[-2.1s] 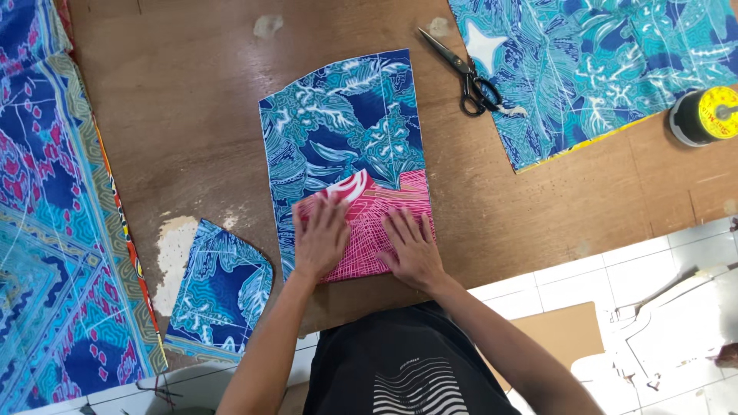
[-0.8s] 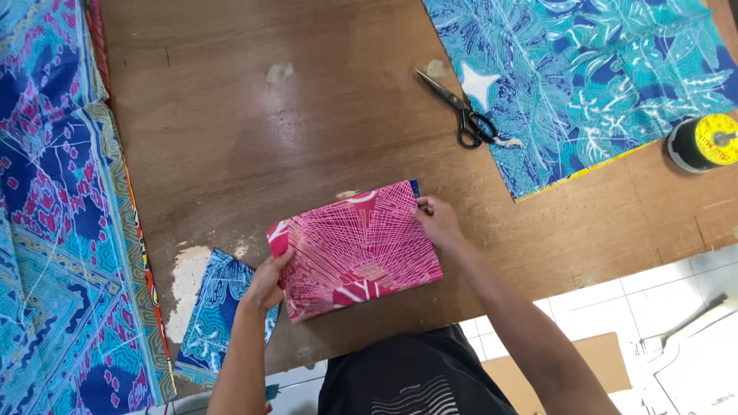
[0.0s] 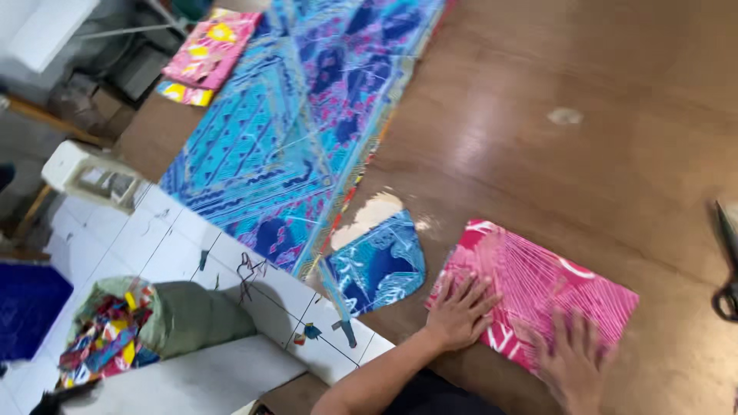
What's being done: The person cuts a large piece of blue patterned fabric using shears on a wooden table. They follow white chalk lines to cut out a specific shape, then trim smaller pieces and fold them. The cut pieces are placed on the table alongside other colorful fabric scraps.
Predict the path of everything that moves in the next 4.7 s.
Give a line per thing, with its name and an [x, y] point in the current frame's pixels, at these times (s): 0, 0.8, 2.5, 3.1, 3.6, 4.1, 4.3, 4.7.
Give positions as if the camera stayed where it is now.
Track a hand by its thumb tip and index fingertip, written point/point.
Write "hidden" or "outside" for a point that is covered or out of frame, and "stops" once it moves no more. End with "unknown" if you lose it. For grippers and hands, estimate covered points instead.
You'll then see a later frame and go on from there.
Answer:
large pink and blue fabric piece: [530, 300] [515, 289] [21, 131] [146, 139] [131, 132] stops
small blue fabric piece with pink underside: [376, 265] [376, 265] [376, 265] [376, 265] [376, 265] [376, 265] [376, 265] [353, 257]
left hand: [487, 322]/[496, 297] [419, 379]/[423, 374] unknown
right hand: [535, 337]/[559, 309] [547, 298]/[566, 286] outside [153, 102]/[158, 99] [143, 122]/[143, 109] [201, 236]/[218, 227] [247, 264]/[264, 256] [313, 251]/[339, 230]

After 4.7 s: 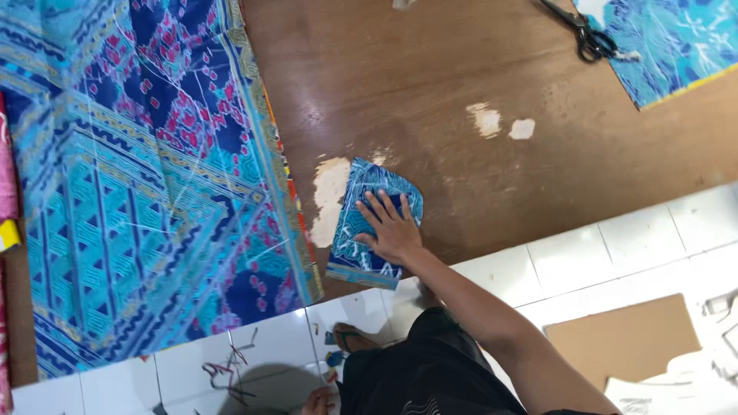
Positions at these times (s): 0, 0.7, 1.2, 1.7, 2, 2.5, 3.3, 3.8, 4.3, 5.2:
small blue fabric piece with pink underside: [375, 222] [436, 183] [432, 168] [467, 157] [476, 189] [480, 194] [484, 194] [484, 193] [483, 194] [486, 202]
left hand: [328, 367]/[332, 362] [412, 270]/[411, 263] [454, 202]/[459, 194] [445, 130]/[443, 128] [443, 173]/[439, 173] [445, 182]/[437, 184] [447, 167]/[441, 163] [450, 170]/[452, 155] [458, 197]/[461, 184] [469, 184]/[452, 162]
right hand: [359, 237]/[362, 202] [460, 182]/[461, 156] [494, 210]/[497, 170] [559, 108]/[551, 108] [530, 131]/[524, 136] [526, 148]/[527, 137] [525, 139]/[532, 137] [540, 170]/[540, 168] [546, 170]/[541, 163] [572, 109]/[586, 82]

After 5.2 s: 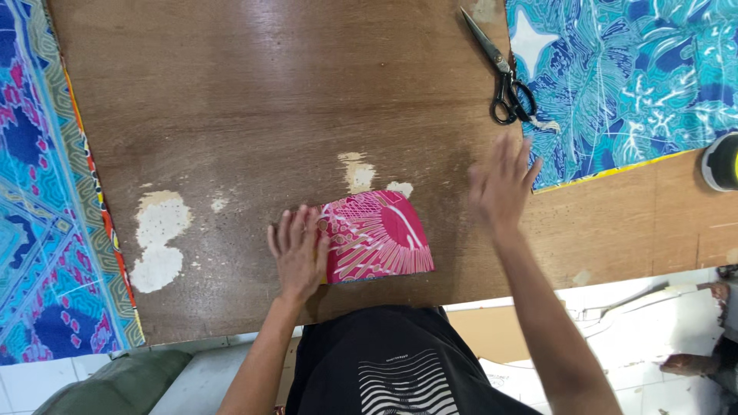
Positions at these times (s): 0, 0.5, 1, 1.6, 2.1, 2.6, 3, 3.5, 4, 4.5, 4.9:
small blue fabric piece with pink underside: [369, 237] [374, 245] [325, 232] [315, 244] [320, 240] [323, 225] [322, 223] [320, 222] stops
black-handled shears: [503, 73] [504, 86] [480, 171] [469, 234] [429, 306] [410, 305] [405, 298] [400, 287] [387, 271] [369, 246] [357, 228]
left hand: [330, 235]/[314, 206] [334, 225]/[325, 220] [340, 303]/[338, 292] [334, 237]/[319, 206] [346, 228]/[328, 197] [344, 201]/[328, 169] [345, 199]/[332, 167] [342, 198]/[331, 167] [341, 196]/[328, 165] [339, 196]/[322, 164] [338, 195]/[317, 163]
right hand: [474, 167]/[501, 137] [498, 126]/[504, 102] [474, 194]/[488, 175] [455, 235]/[477, 249] [436, 322]/[444, 323] [412, 320]/[428, 328] [411, 316]/[429, 327] [401, 298]/[418, 310] [390, 280]/[408, 293] [377, 262]/[392, 275] [365, 245]/[382, 259]

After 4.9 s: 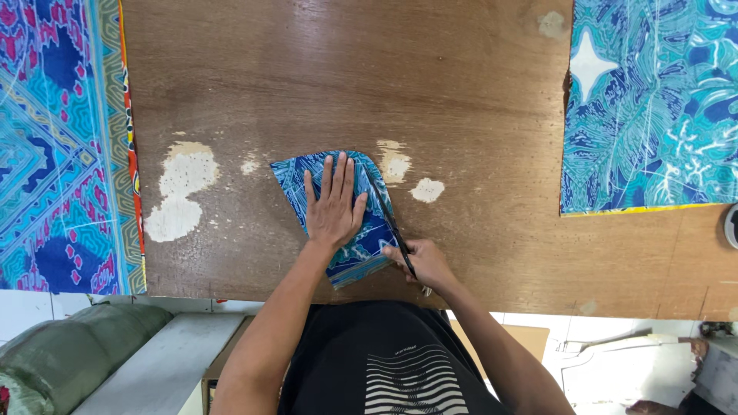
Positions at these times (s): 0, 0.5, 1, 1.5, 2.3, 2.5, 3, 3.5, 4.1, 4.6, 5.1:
small blue fabric piece with pink underside: [340, 214] [338, 215] [321, 237] [330, 231] [332, 234] [331, 232] [324, 238] [325, 240] [324, 240] [321, 242] [316, 223]
black-handled shears: [394, 228] [385, 208] [429, 297] [417, 278] [402, 260] [407, 258] [414, 269] [405, 260] [398, 240] [438, 274] [419, 269]
tapered blue fabric sliver: hidden hidden [398, 194] [398, 194] [398, 194] [398, 194] [398, 194] [398, 194] [398, 194] [424, 180] [425, 182]
triangular blue fabric scrap: hidden hidden hidden hidden hidden hidden hidden hidden [390, 211] [410, 198] [409, 201]
left hand: [364, 195]/[348, 160] [363, 197]/[344, 160] [351, 243]/[353, 208] [363, 235]/[363, 199] [364, 235]/[359, 197] [363, 235]/[358, 196] [365, 243]/[354, 207] [368, 242]/[357, 206] [368, 242]/[355, 206] [342, 245]/[330, 209] [339, 221]/[324, 186]
right hand: [383, 249]/[396, 266] [379, 243]/[397, 255] [427, 331]/[450, 340] [409, 299]/[425, 313] [396, 285]/[409, 296] [404, 291]/[417, 302] [414, 295]/[427, 305] [402, 286]/[420, 298] [393, 269]/[415, 279] [440, 311]/[461, 316] [421, 298]/[439, 306]

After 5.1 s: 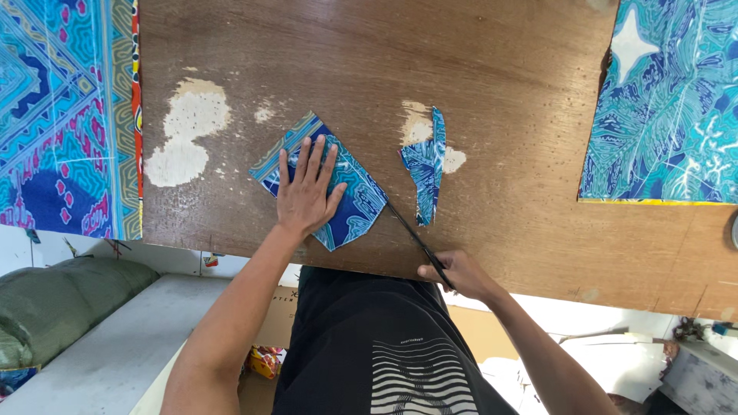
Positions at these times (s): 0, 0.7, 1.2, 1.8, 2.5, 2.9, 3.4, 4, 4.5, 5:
small blue fabric piece with pink underside: [321, 184] [321, 188] [324, 189] [325, 188] [322, 186] [324, 187] [318, 207] [318, 186] stops
black-handled shears: [421, 244] [420, 243] [411, 233] [388, 207] [375, 188] [361, 168] [468, 208] [401, 244] [402, 232] [395, 222]
tapered blue fabric sliver: [438, 154] [438, 154] [438, 154] [438, 154] [438, 154] [438, 154] [493, 149] [487, 142] stops
triangular blue fabric scrap: [420, 171] [420, 171] [420, 171] [420, 171] [420, 171] [420, 171] [479, 166] [474, 159] stops
left hand: [345, 185]/[334, 146] [343, 184]/[329, 146] [340, 174]/[322, 139] [341, 174]/[321, 138] [342, 174]/[319, 137] [340, 173]/[315, 136] [341, 219]/[358, 184] [341, 189]/[335, 150] stops
right hand: [420, 272]/[436, 284] [418, 270]/[436, 281] [406, 259]/[424, 267] [385, 232]/[407, 247] [365, 213]/[388, 228] [357, 204]/[389, 214] [457, 240]/[485, 251] [397, 266]/[412, 276] [392, 252]/[407, 261] [383, 242]/[399, 254]

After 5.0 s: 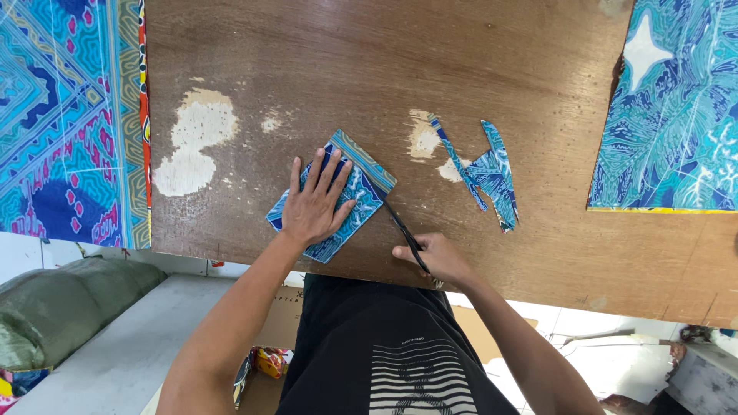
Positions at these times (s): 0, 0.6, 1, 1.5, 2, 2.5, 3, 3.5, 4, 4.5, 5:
small blue fabric piece with pink underside: [330, 199] [333, 201] [333, 200] [334, 200] [326, 189] [319, 136] [321, 133] [318, 128] [315, 131] [298, 102] [303, 93]
black-handled shears: [406, 234] [426, 217] [412, 191] [395, 180] [477, 193] [437, 197] [418, 212] [419, 211] [419, 216] [385, 225] [354, 202]
blue and tan striped fabric strip: hidden [370, 155] [370, 155] [370, 155] [445, 126] [409, 58] stops
left hand: [355, 203]/[349, 164] [351, 194]/[333, 158] [351, 196]/[333, 159] [354, 194]/[334, 160] [347, 177]/[332, 139] [353, 161]/[353, 127] [362, 162]/[363, 125] [358, 152]/[356, 119] [321, 96]/[326, 80] [274, 143]/[264, 140] [291, 143]/[285, 120]
right hand: [395, 255]/[410, 266] [426, 239]/[445, 247] [418, 222]/[438, 227] [395, 210]/[425, 213] [461, 226]/[487, 235] [433, 228]/[446, 235] [422, 240]/[436, 246] [423, 242]/[442, 250] [420, 245]/[433, 251] [385, 248]/[398, 253] [355, 227]/[369, 238]

